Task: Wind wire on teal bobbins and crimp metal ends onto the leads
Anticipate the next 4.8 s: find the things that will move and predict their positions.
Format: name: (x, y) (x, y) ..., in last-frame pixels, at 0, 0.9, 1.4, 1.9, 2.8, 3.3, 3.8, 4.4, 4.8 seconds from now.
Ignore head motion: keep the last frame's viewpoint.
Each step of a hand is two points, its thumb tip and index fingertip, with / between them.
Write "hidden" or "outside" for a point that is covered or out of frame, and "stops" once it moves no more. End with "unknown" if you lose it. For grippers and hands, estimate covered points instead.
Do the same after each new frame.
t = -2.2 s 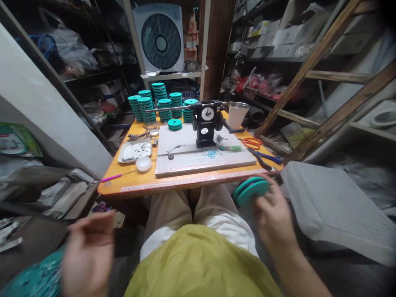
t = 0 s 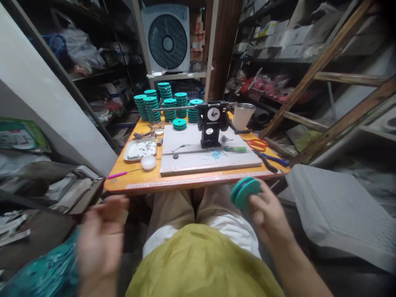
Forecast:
teal bobbin: (246, 193) (216, 206) (225, 196) (257, 192) (257, 193) (224, 236) (223, 220) stops
right hand: (249, 192)/(251, 180) (219, 202)/(218, 188) (227, 193)/(228, 182) (258, 189)/(259, 183) (257, 190)/(258, 183) (230, 233)/(216, 218) (194, 144)/(189, 147) (185, 144)/(183, 146) (189, 144)/(186, 146)

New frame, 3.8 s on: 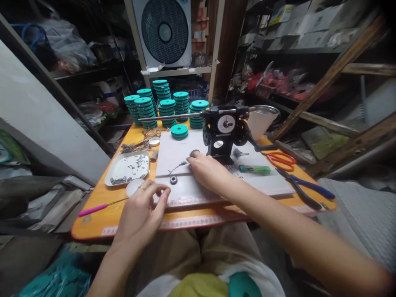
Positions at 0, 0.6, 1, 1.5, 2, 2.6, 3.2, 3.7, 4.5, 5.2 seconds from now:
teal bobbin: (244, 286) (244, 286) (244, 286) outside outside (286, 265) (262, 269) (302, 276) outside (372, 269)
left hand: (171, 193)/(171, 193) (178, 168)/(180, 167) (174, 168)/(176, 162) unknown
right hand: (198, 166)/(191, 168) (185, 165)/(183, 166) (192, 164)/(187, 166) outside/(233, 279) outside/(249, 292) (287, 272)/(283, 235) (271, 277)/(263, 231) (312, 289)/(304, 239) outside (371, 280)/(384, 244)

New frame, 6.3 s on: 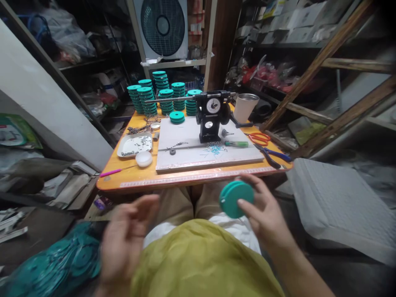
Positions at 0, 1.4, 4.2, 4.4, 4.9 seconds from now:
teal bobbin: (236, 199) (264, 190) (251, 193) (231, 203) (216, 233)
left hand: (130, 210)/(137, 209) (113, 210)/(122, 199) (89, 225)/(96, 231) (153, 220)/(162, 227) (176, 211)/(184, 224)
right hand: (240, 197)/(246, 175) (266, 190)/(273, 173) (254, 190)/(250, 175) (234, 199)/(226, 181) (219, 229)/(206, 216)

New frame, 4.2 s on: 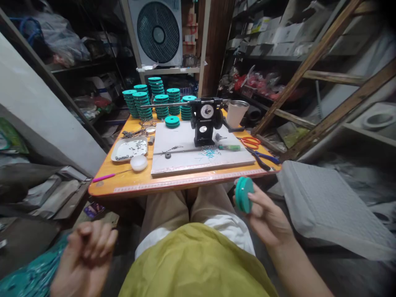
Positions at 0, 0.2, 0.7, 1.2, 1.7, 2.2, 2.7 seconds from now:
teal bobbin: (244, 195) (225, 205) (212, 236) (215, 235) (215, 235) hidden hidden
left hand: (81, 233)/(88, 239) (149, 225)/(158, 232) (172, 215)/(180, 229) (179, 227)/(183, 261) (159, 196)/(171, 213) (117, 183)/(128, 193) (80, 186)/(90, 195)
right hand: (246, 192)/(242, 178) (228, 201)/(220, 184) (214, 232)/(202, 219) (200, 215)/(193, 206) (192, 187)/(180, 184) (149, 163)/(143, 169) (138, 142)/(138, 146)

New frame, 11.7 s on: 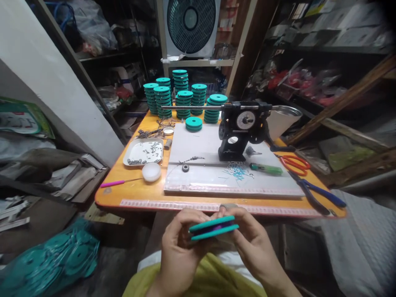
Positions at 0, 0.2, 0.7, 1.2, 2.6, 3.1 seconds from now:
teal bobbin: (213, 228) (206, 227) (194, 223) (196, 229) (160, 237) hidden
left hand: (215, 240)/(202, 225) (211, 233)/(204, 210) (196, 222)/(190, 209) (195, 224)/(192, 211) (169, 237)/(168, 229) unknown
right hand: (228, 226)/(223, 217) (225, 223)/(220, 213) (214, 224)/(211, 218) (217, 224)/(209, 218) (156, 156)/(149, 152) (318, 178)/(305, 170)

